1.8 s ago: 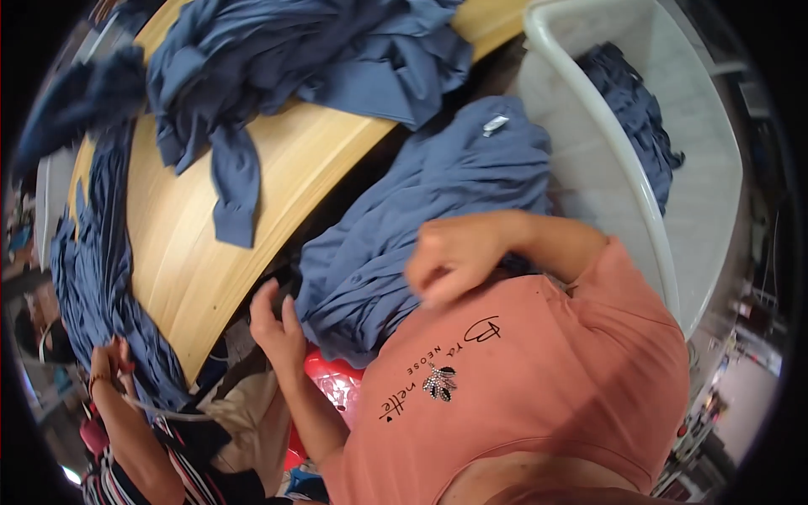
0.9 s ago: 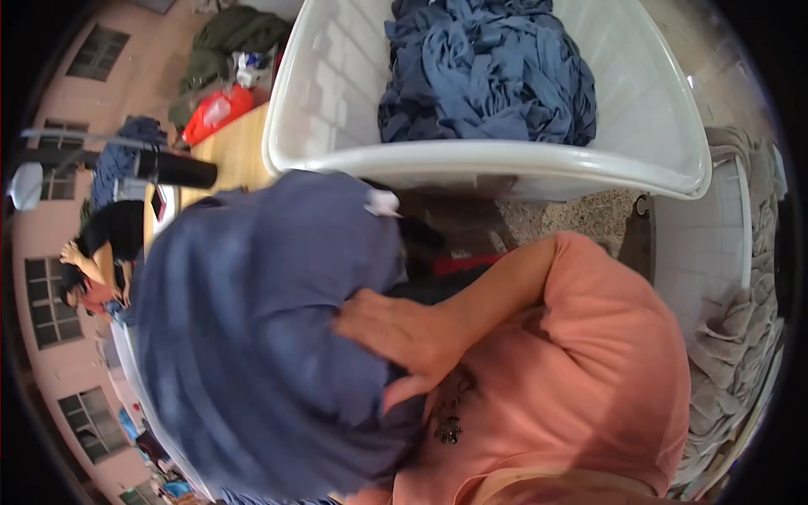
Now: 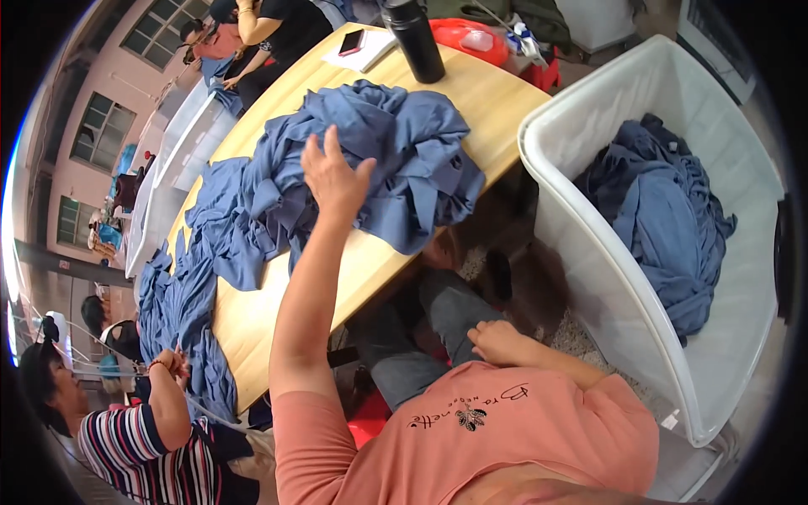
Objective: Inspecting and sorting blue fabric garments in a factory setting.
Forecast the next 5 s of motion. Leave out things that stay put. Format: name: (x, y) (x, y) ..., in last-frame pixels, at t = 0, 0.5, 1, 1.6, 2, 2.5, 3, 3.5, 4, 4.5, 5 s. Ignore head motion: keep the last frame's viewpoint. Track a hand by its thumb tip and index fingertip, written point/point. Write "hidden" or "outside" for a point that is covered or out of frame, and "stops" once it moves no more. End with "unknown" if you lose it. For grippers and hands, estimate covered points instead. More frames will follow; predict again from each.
blue long-sleeved garment: (360, 145) (351, 203) (347, 196) (350, 213) (382, 404) (408, 352) (425, 345) (423, 360) (428, 332) (432, 320) (435, 319)
left hand: (366, 162)/(337, 131) (397, 301)/(393, 297) (336, 259)/(311, 238) (427, 299)/(405, 287) (150, 428)/(172, 426) (333, 389)/(326, 388) (390, 390)/(390, 381) (382, 427)/(389, 417) (394, 410)/(393, 404) (400, 370)/(399, 360) (406, 367)/(406, 364)
right hand: (475, 352)/(477, 339) (435, 277)/(421, 290) (391, 271)/(381, 250) (287, 357)/(265, 333) (182, 434)/(196, 413) (465, 351)/(448, 332) (470, 340)/(461, 331) (479, 343)/(474, 333) (411, 377)/(409, 376) (405, 380)/(401, 380) (404, 376)/(392, 380)

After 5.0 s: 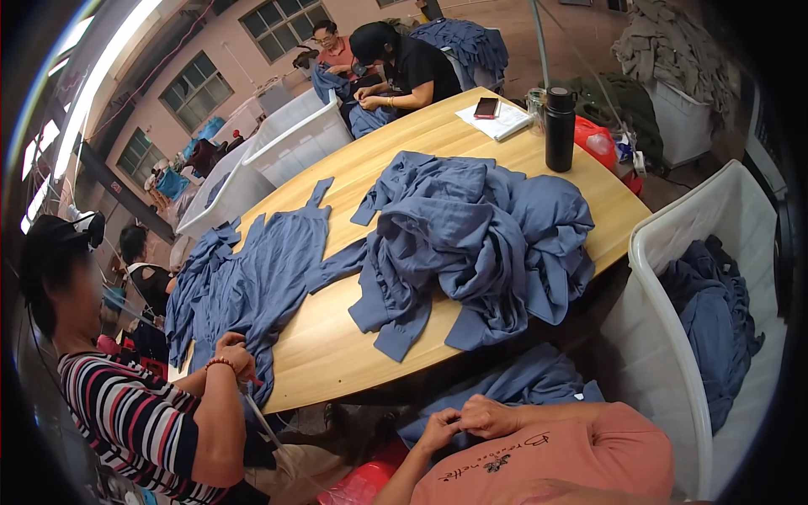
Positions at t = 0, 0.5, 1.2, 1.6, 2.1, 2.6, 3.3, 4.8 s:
right hand: (468, 430)/(459, 431) (469, 429)/(462, 431) (470, 430)/(464, 431) (471, 430)/(468, 431) (472, 429)/(470, 426) (467, 421)/(463, 417) (469, 416)/(474, 413) (468, 426)/(463, 427)

